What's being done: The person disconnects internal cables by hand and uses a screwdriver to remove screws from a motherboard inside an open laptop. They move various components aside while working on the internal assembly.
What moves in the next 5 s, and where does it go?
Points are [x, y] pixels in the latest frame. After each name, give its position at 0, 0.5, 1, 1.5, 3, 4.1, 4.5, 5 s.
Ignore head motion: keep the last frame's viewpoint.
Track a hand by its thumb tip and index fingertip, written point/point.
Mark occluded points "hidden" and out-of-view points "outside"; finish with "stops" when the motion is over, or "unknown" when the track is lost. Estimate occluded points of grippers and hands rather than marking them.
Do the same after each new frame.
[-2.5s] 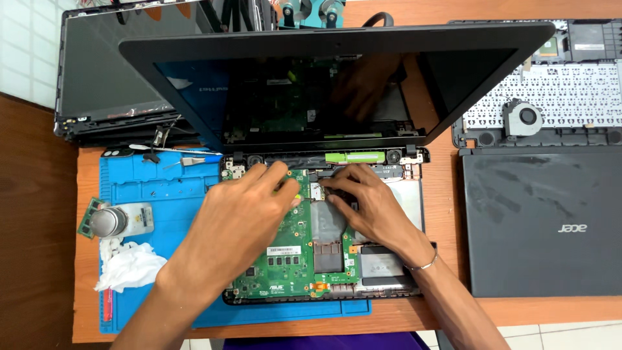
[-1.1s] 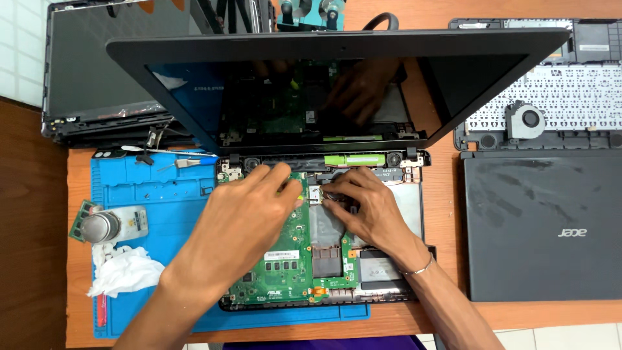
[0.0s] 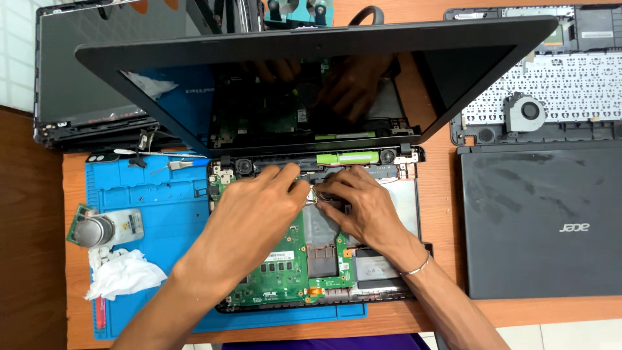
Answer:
left hand: [278, 208]/[288, 197] [277, 213]/[285, 202] [289, 223]/[290, 215] [298, 221]/[305, 203] [301, 201]/[298, 187] [261, 218]/[274, 203] [244, 219]/[258, 195] [236, 215]/[247, 196]

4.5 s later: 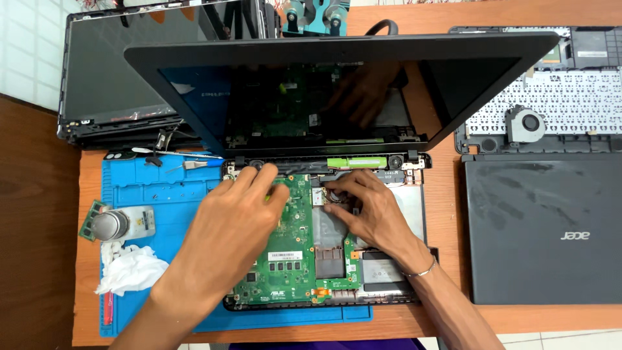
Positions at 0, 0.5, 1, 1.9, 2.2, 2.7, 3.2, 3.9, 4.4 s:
lime green screwdriver: [268, 199] [258, 196] [256, 199] [266, 205] [266, 211] [230, 230] [187, 254] [153, 272] [155, 271]
left hand: [258, 216]/[273, 193] [251, 211]/[262, 194] [250, 212]/[261, 196] [252, 221]/[261, 209] [260, 223]/[258, 216] [231, 242]/[221, 235] [188, 262]/[180, 255] [150, 280]/[145, 274] [152, 279]/[148, 273]
right hand: [327, 210]/[328, 187] [326, 209]/[327, 189] [326, 209]/[329, 188] [324, 209]/[326, 191] [319, 217]/[321, 193] [279, 232]/[280, 218] [242, 235]/[242, 224] [211, 196]/[208, 189] [215, 192]/[202, 183]

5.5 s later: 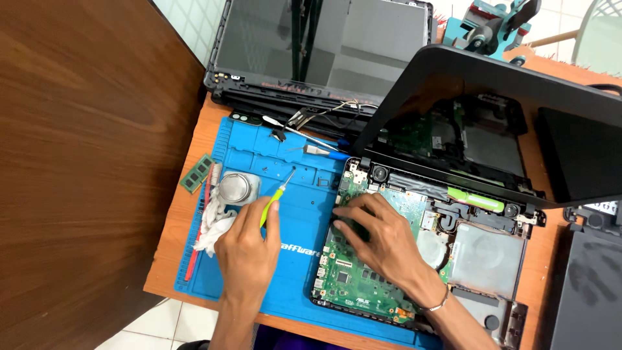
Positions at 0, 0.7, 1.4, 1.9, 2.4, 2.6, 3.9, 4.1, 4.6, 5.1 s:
lime green screwdriver: [273, 200] [304, 234] [329, 243] [312, 241] [242, 241] [245, 239] [332, 181] [336, 182] [350, 176] hidden
left hand: [273, 207]/[268, 201] [296, 235]/[294, 237] [322, 242]/[319, 241] [303, 242]/[300, 242] [234, 246]/[234, 242] [237, 243]/[236, 240] [327, 186]/[322, 184] [331, 187]/[324, 186] [342, 179]/[334, 183] [350, 182]/[357, 174]
right hand: [339, 227]/[337, 214] [350, 225]/[348, 212] [367, 237]/[365, 229] [355, 234]/[352, 224] [318, 209]/[305, 199] [319, 210]/[306, 193] [369, 212]/[366, 183] stops

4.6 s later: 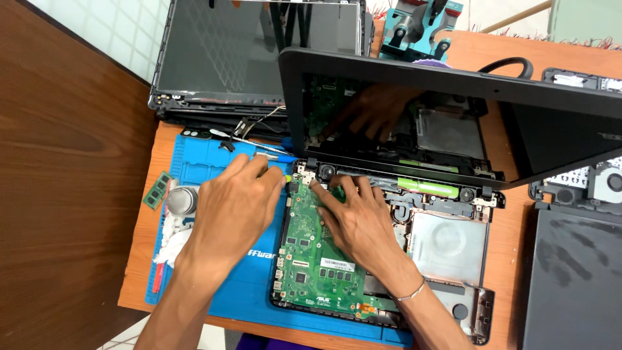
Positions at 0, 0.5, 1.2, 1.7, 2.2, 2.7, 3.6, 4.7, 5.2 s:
lime green screwdriver: [287, 179] hidden hidden hidden hidden hidden hidden [287, 177] [314, 197]
left hand: [278, 183]/[271, 187] [288, 185]/[294, 176] [290, 174]/[290, 173] [290, 179]/[298, 170] [295, 174]/[297, 168] [289, 173]/[288, 172] [287, 174]/[290, 168] [317, 193]/[290, 193] [346, 216]/[318, 210]
right hand: [322, 211]/[315, 184] [321, 212]/[315, 184] [321, 213]/[316, 182] [322, 214]/[319, 188] [321, 215]/[319, 190] [321, 214]/[314, 184] [319, 214]/[313, 183] [329, 212]/[331, 191] [355, 218]/[355, 210]

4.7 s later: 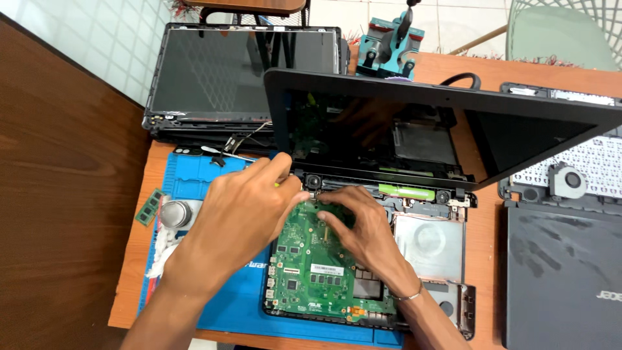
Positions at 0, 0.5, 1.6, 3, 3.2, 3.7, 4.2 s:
lime green screwdriver: [278, 184] [304, 201] hidden hidden hidden hidden hidden
left hand: [306, 198]/[281, 199] [334, 216]/[308, 212] [346, 227]/[353, 223] [349, 238]/[378, 215] [353, 226]/[352, 221] [368, 232]/[367, 223] [366, 231]/[357, 221]
right hand: [319, 218]/[321, 198] [345, 222]/[344, 214] [376, 231]/[372, 214] [377, 231]/[381, 213] [378, 233]/[379, 215] [381, 236]/[381, 212] [381, 238]/[381, 215]

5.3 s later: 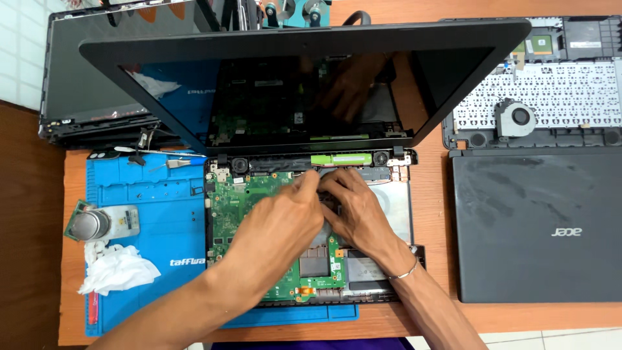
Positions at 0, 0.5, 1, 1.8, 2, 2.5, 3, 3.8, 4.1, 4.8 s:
lime green screwdriver: hidden hidden hidden [220, 219] [200, 227] [136, 243] [112, 253] [173, 197] [194, 185] hidden
left hand: [289, 215]/[288, 203] [293, 212]/[294, 203] [281, 224]/[300, 200] [228, 229]/[218, 224] [208, 236]/[197, 232] [147, 248]/[128, 251] [118, 261]/[109, 251] [173, 204]/[163, 207] [188, 189]/[181, 192] [207, 184]/[207, 176]
right hand: [322, 210]/[318, 188] [321, 210]/[320, 190] [320, 210]/[320, 191] [273, 228]/[273, 209] [255, 229]/[255, 214] [211, 228]/[206, 218] [204, 223]/[192, 213] [250, 205]/[235, 187] [254, 208]/[232, 186] [265, 213]/[238, 186]

